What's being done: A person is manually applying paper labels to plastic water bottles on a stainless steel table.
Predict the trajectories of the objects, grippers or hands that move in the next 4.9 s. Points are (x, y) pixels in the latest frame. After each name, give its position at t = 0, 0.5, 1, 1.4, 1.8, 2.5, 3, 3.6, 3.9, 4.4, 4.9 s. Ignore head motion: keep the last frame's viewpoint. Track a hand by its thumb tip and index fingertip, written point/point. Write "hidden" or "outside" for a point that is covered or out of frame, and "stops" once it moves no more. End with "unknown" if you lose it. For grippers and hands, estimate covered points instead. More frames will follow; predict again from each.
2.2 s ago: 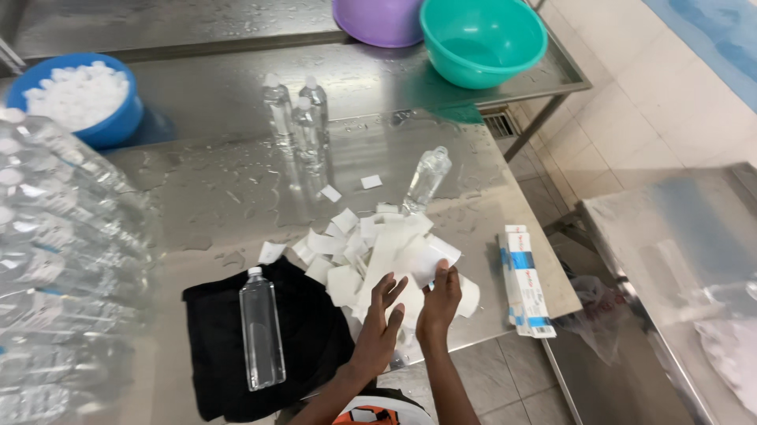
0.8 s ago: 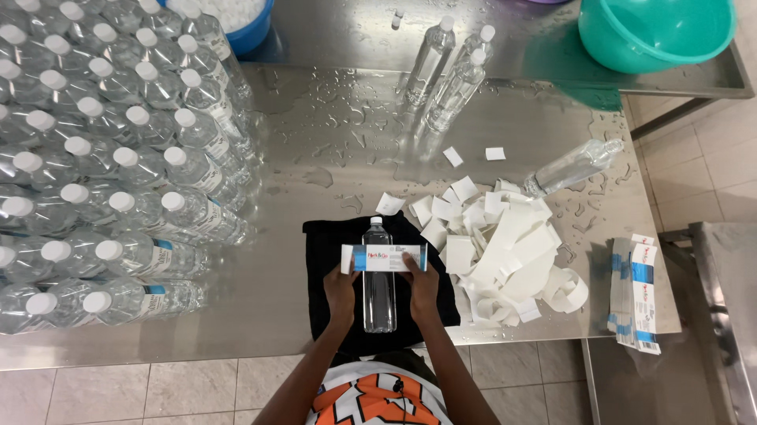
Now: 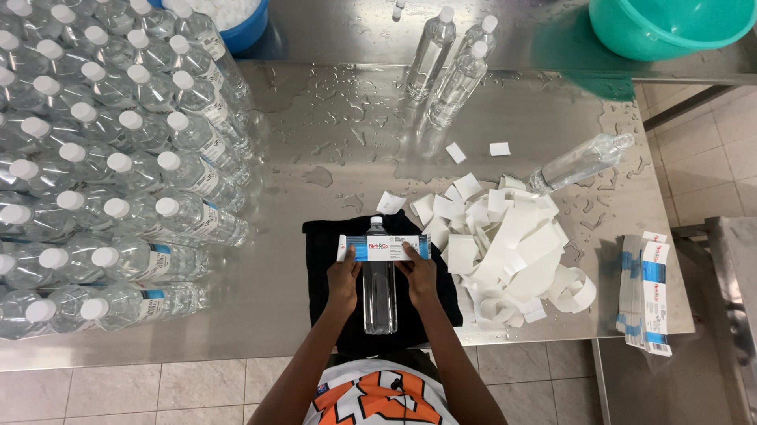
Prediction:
clear water bottle with white cap: (378, 281) (378, 281) (376, 280) (396, 249) (394, 259) (397, 270) (396, 270) (396, 269) (398, 269) (398, 271) (402, 277)
blue and white bottle label: (383, 248) (384, 249) (380, 250) (396, 244) (395, 263) (395, 284) (364, 260) (366, 259) (367, 255) (381, 243) hidden
left hand: (357, 247)/(357, 260) (356, 248)/(357, 252) (361, 249)/(354, 248) (372, 231)/(387, 236) (375, 251)/(389, 236) (381, 269)/(380, 245) (366, 289)/(355, 275) (407, 300)/(374, 271) (396, 300)/(373, 267) (379, 285)/(382, 251) (379, 265)/(406, 256)
right hand: (404, 246)/(404, 252) (402, 246)/(403, 252) (393, 247)/(399, 249) (419, 225)/(420, 232) (415, 241)/(425, 260) (410, 253)/(398, 228) (431, 261)/(428, 247) (436, 247)/(401, 232) (429, 251)/(395, 239) (377, 286)/(401, 258) (384, 287)/(412, 262)

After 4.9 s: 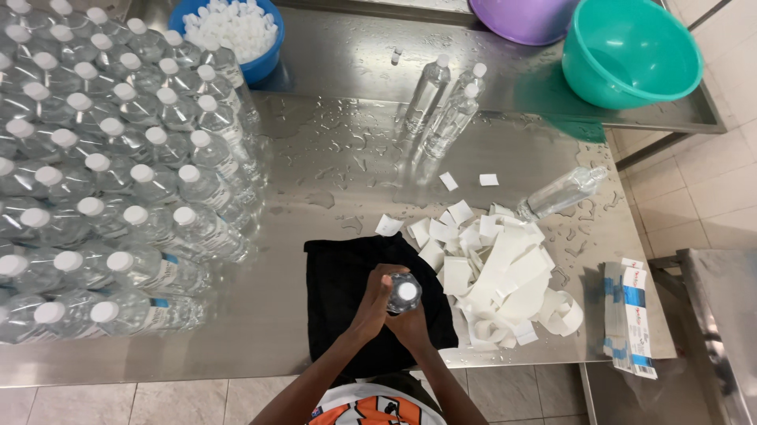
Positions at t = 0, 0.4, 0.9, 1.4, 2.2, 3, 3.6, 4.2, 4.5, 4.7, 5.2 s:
clear water bottle with white cap: (403, 294) (348, 293) (199, 278) hidden hidden hidden (209, 274) stops
clear water bottle with white cap: (452, 120) (452, 120) (452, 120) (452, 120) (453, 119) (383, 186) (383, 299) (390, 298) stops
blue and white bottle label: hidden hidden hidden hidden (641, 310) (641, 305) (593, 291) (420, 291) (389, 272) (384, 272) (409, 290)
left hand: (385, 279)/(408, 272) (282, 316)/(295, 283) (190, 416)/(194, 390) (362, 297)/(366, 275) (481, 118)/(461, 89) (390, 174)/(364, 157) (387, 270)/(375, 275) (379, 257)/(382, 246) (363, 272)/(363, 251) (369, 282)/(368, 269) (410, 294)/(403, 286)
right hand: (384, 306)/(411, 283) (332, 322)/(347, 293) (179, 309)/(223, 255) (376, 321)/(375, 289) (625, 358)/(631, 349) (637, 332)/(634, 328) (584, 316)/(593, 310) (446, 306)/(440, 290) (441, 289)/(438, 273) (402, 299)/(412, 275) (415, 311)/(423, 285)

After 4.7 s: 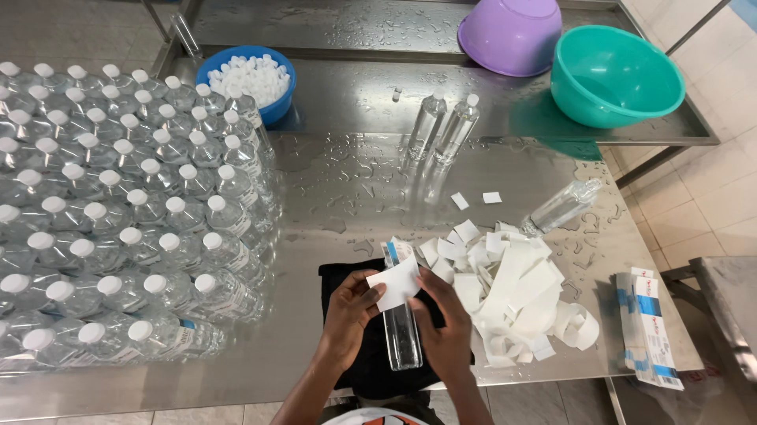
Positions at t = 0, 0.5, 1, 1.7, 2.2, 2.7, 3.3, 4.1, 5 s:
blue and white bottle label: (395, 281) (419, 297) (471, 304) (477, 299) (471, 326) (482, 341) (495, 306) (555, 316) (589, 279)
white label backing strip: hidden hidden hidden (501, 284) (515, 276) (523, 277) (526, 267) (526, 267) hidden
left hand: (382, 293)/(380, 282) (421, 302)/(414, 295) (469, 306)/(466, 295) (450, 307)/(454, 299) (445, 334)/(446, 339) (434, 339)/(436, 341) (491, 307)/(482, 280) (536, 302)/(537, 302) (562, 329)/(557, 319)
right hand: (413, 306)/(421, 282) (426, 318)/(433, 293) (488, 306)/(476, 300) (529, 299)/(504, 294) (515, 287)/(507, 291) (548, 289)/(544, 303) (517, 304)/(504, 289) (551, 315)/(548, 314) (601, 288)/(587, 291)

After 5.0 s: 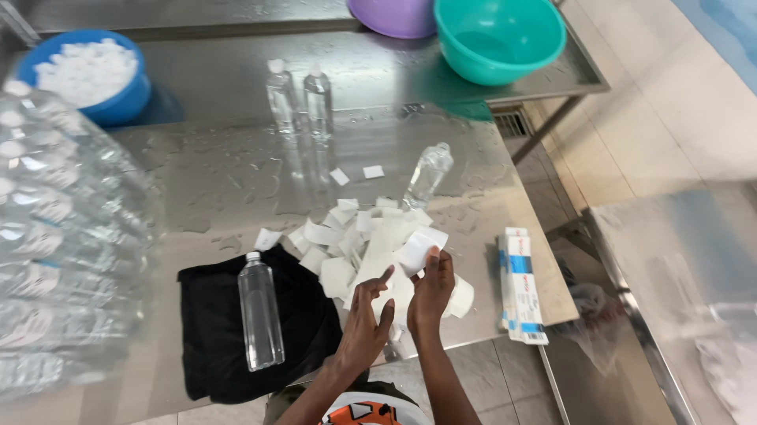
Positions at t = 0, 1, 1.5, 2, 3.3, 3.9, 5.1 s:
clear water bottle with white cap: (260, 314) (260, 314) (260, 314) (260, 314) (253, 288) (237, 306) (235, 304)
blue and white bottle label: (421, 250) (245, 302) (263, 285) (263, 282) (257, 283) (205, 315) (248, 270)
left hand: (391, 307)/(388, 298) (225, 318)/(241, 309) (236, 291)/(237, 295) (240, 285)/(240, 294) (234, 281)/(233, 274) (222, 313)/(223, 300) (221, 313)/(227, 290)
right hand: (437, 258)/(426, 263) (273, 305)/(271, 299) (277, 279)/(285, 280) (280, 275)/(287, 280) (284, 260)/(278, 268) (254, 292)/(252, 282) (262, 316)/(264, 291)

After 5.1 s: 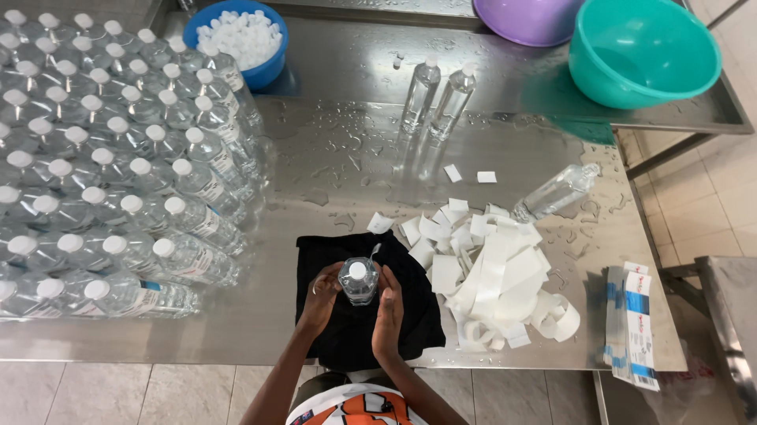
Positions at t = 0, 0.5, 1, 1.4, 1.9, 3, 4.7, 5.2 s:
clear water bottle with white cap: (358, 281) (359, 283) (366, 283) (371, 288) (361, 286) (119, 304) (185, 226) (185, 226)
clear water bottle with white cap: (452, 102) (452, 102) (452, 102) (452, 102) (452, 102) (452, 102) (408, 247) (372, 298)
blue and white bottle label: (375, 251) (329, 283) (328, 283) (330, 274) (357, 258) hidden (205, 267) hidden
left hand: (345, 287)/(347, 265) (345, 284)/(345, 261) (346, 298)/(337, 293) (346, 307)/(342, 285) (339, 280)/(360, 263) (234, 343)/(182, 332) (306, 309)/(274, 296) (324, 313)/(312, 296)
right hand: (390, 299)/(386, 275) (399, 267)/(375, 247) (399, 258)/(366, 249) (365, 319)/(369, 263) (348, 306)/(362, 271) (195, 335)/(222, 291) (400, 251)/(417, 240) (354, 290)/(373, 297)

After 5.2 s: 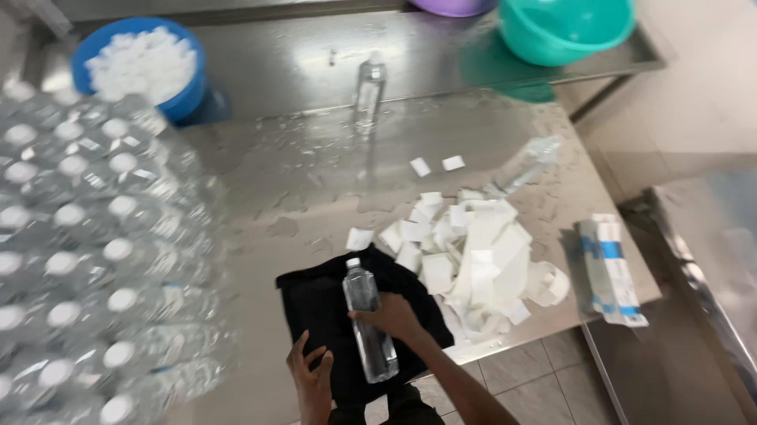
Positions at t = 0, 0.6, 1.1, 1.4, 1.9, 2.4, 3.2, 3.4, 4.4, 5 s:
blue and white bottle label: hidden (627, 268) (623, 260) (629, 261) (525, 320) (417, 318) (369, 347) (357, 352) (444, 330) (529, 355)
white label backing strip: hidden hidden hidden hidden hidden hidden hidden hidden (475, 294) (544, 254)
left hand: (326, 355)/(307, 339) (384, 329)/(367, 306) (413, 317)/(395, 296) (431, 316)/(420, 295) (471, 299)/(467, 282) (397, 325)/(389, 309) (373, 347)/(369, 330) (373, 351)/(375, 336) (408, 332)/(416, 315) (515, 366)/(507, 369)
right hand: (351, 321)/(369, 319) (572, 307)/(571, 301) (609, 284)/(608, 281) (630, 290)/(625, 282) (545, 318)/(527, 305) (429, 345)/(434, 310) (383, 357)/(382, 333) (385, 356)/(378, 333) (523, 306)/(481, 306) (540, 265)/(544, 284)

